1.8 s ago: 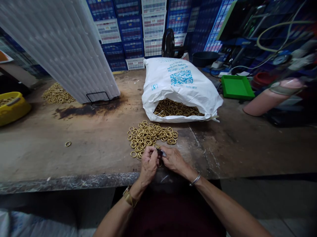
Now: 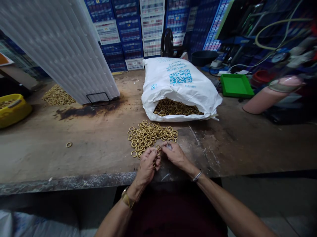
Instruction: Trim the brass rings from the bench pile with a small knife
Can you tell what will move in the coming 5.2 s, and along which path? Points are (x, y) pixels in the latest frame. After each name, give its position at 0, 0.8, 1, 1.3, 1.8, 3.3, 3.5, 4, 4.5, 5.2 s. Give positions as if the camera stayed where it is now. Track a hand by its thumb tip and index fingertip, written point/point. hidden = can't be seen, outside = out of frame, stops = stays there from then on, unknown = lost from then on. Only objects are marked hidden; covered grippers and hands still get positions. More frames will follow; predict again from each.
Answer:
small knife: (169, 146) (169, 144) (164, 145) (160, 146) (171, 142) (169, 148) (164, 154) (168, 146) (161, 147) (168, 143)
handful of brass rings: (156, 161) (150, 163) (151, 163) (149, 161) hidden (155, 163) (154, 163) (150, 164) (146, 164) (150, 159)
brass ring: hidden (160, 147) (160, 147) (160, 147) (162, 146) (160, 151) (159, 151) (161, 156) hidden hidden
left hand: (156, 149)/(157, 152) (153, 148)/(154, 153) (153, 150)/(153, 154) (151, 154)/(150, 150) (156, 148)/(155, 146) (158, 151)/(160, 154) (157, 151)/(158, 155) (161, 156)/(160, 161) (149, 152)/(150, 151) (158, 155)/(158, 149)
right hand: (162, 147)/(161, 150) (169, 145)/(166, 146) (162, 148)/(161, 144) (159, 150)/(160, 144) (164, 144)/(163, 145) (162, 149)/(163, 151) (164, 157)/(162, 159) (168, 149)/(166, 151) (160, 150)/(158, 147) (161, 148)/(161, 146)

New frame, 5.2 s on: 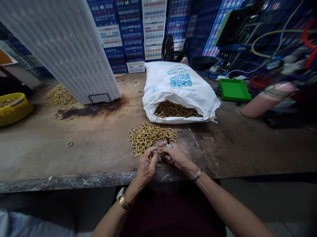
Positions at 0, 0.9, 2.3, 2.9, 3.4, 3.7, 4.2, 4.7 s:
small knife: (168, 144) (163, 154) (163, 153) (166, 154) (166, 150) (166, 149) (167, 150) (162, 159)
handful of brass rings: (150, 159) hidden (144, 162) (152, 168) (149, 162) (152, 169) stops
left hand: (158, 156)/(158, 149) (158, 152)/(156, 154) (148, 153)/(148, 153) (157, 155)/(158, 157) (159, 157)/(159, 157) (158, 156)/(158, 158) (157, 157)/(157, 159) (156, 156)/(155, 158)
right hand: (161, 149)/(161, 146) (161, 155)/(160, 158) (161, 156)/(161, 157) (160, 155)/(160, 155) (159, 152)/(160, 155) (159, 153)/(159, 155) (159, 152)/(159, 155) (161, 161)/(160, 164)

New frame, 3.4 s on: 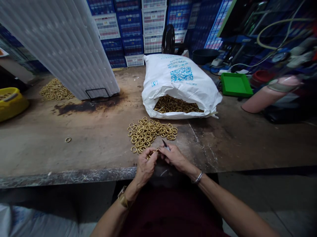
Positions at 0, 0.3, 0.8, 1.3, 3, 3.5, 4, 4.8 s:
small knife: (166, 145) (166, 145) (167, 145) (161, 154) (161, 148) (164, 148) (170, 144) (174, 140)
handful of brass rings: (149, 157) (152, 164) (153, 165) (152, 165) hidden hidden hidden hidden
brass ring: hidden hidden hidden hidden (161, 153) (161, 153) (161, 153) (166, 149)
right hand: (159, 147)/(159, 151) (159, 148)/(158, 150) (159, 147)/(158, 150) (161, 157)/(160, 159) (162, 151)/(161, 149) (165, 150)/(163, 150) (166, 147)/(165, 147) (164, 143)/(165, 145)

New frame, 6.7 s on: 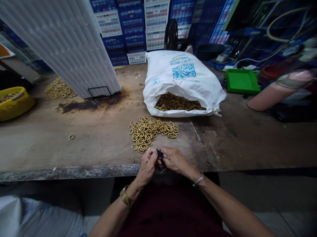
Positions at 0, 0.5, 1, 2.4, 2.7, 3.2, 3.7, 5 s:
small knife: (162, 154) (173, 139) (169, 139) (165, 140) (169, 142) (166, 140) (161, 150) (166, 145)
brass ring: hidden hidden (165, 139) (160, 148) (160, 147) (159, 149) (157, 149) hidden
left hand: (157, 151)/(158, 156) (160, 154)/(160, 159) (157, 153)/(155, 156) (158, 150)/(160, 151) (157, 148)/(158, 149) (160, 148)/(160, 151) (158, 148)/(158, 150) (156, 148)/(156, 151)
right hand: (164, 157)/(161, 158) (173, 142)/(172, 136) (167, 141)/(166, 140) (160, 146)/(162, 147) (161, 143)/(161, 144) (159, 144)/(160, 147) (162, 152)/(161, 154) (159, 146)/(161, 148)

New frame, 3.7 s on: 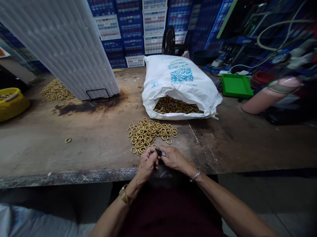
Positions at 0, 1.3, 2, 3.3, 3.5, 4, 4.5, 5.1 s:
small knife: (161, 153) (165, 148) (166, 145) (163, 152) (160, 156) (161, 156) (157, 146) (165, 143)
handful of brass rings: hidden (153, 161) hidden (151, 160) (152, 163) (149, 163) (146, 163) (148, 165)
left hand: (158, 151)/(157, 153) (156, 151)/(156, 154) (158, 152)/(159, 153) (154, 152)/(153, 156) (154, 153)/(154, 156) (155, 155)/(155, 159) (146, 153)/(147, 158) (151, 154)/(150, 154)
right hand: (162, 155)/(161, 157) (159, 149)/(160, 152) (158, 147)/(160, 150) (160, 154)/(158, 156) (161, 158)/(159, 161) (161, 158)/(160, 162) (157, 149)/(156, 145) (157, 147)/(160, 146)

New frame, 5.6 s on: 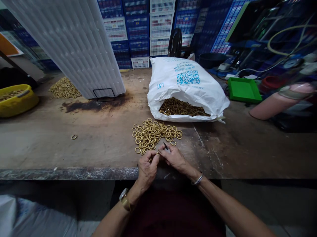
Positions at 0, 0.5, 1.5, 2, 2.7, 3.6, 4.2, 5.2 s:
small knife: (166, 147) (168, 147) (170, 149) (176, 143) (170, 147) (170, 148) (163, 158) (158, 138)
handful of brass rings: (151, 160) (155, 164) (158, 170) (156, 164) (153, 160) (156, 167) hidden (150, 167)
brass ring: hidden hidden hidden (173, 144) (164, 156) (161, 155) (158, 156) hidden
left hand: (160, 155)/(160, 156) (159, 152)/(160, 157) (161, 156)/(162, 160) (160, 154)/(160, 156) (164, 157)/(164, 153) (160, 155)/(160, 159) (158, 154)/(159, 159) (150, 155)/(152, 159)
right hand: (159, 150)/(160, 151) (161, 150)/(161, 151) (172, 152)/(169, 151) (175, 145)/(174, 142) (162, 155)/(164, 154) (163, 151)/(163, 154) (164, 160)/(162, 163) (156, 140)/(155, 139)

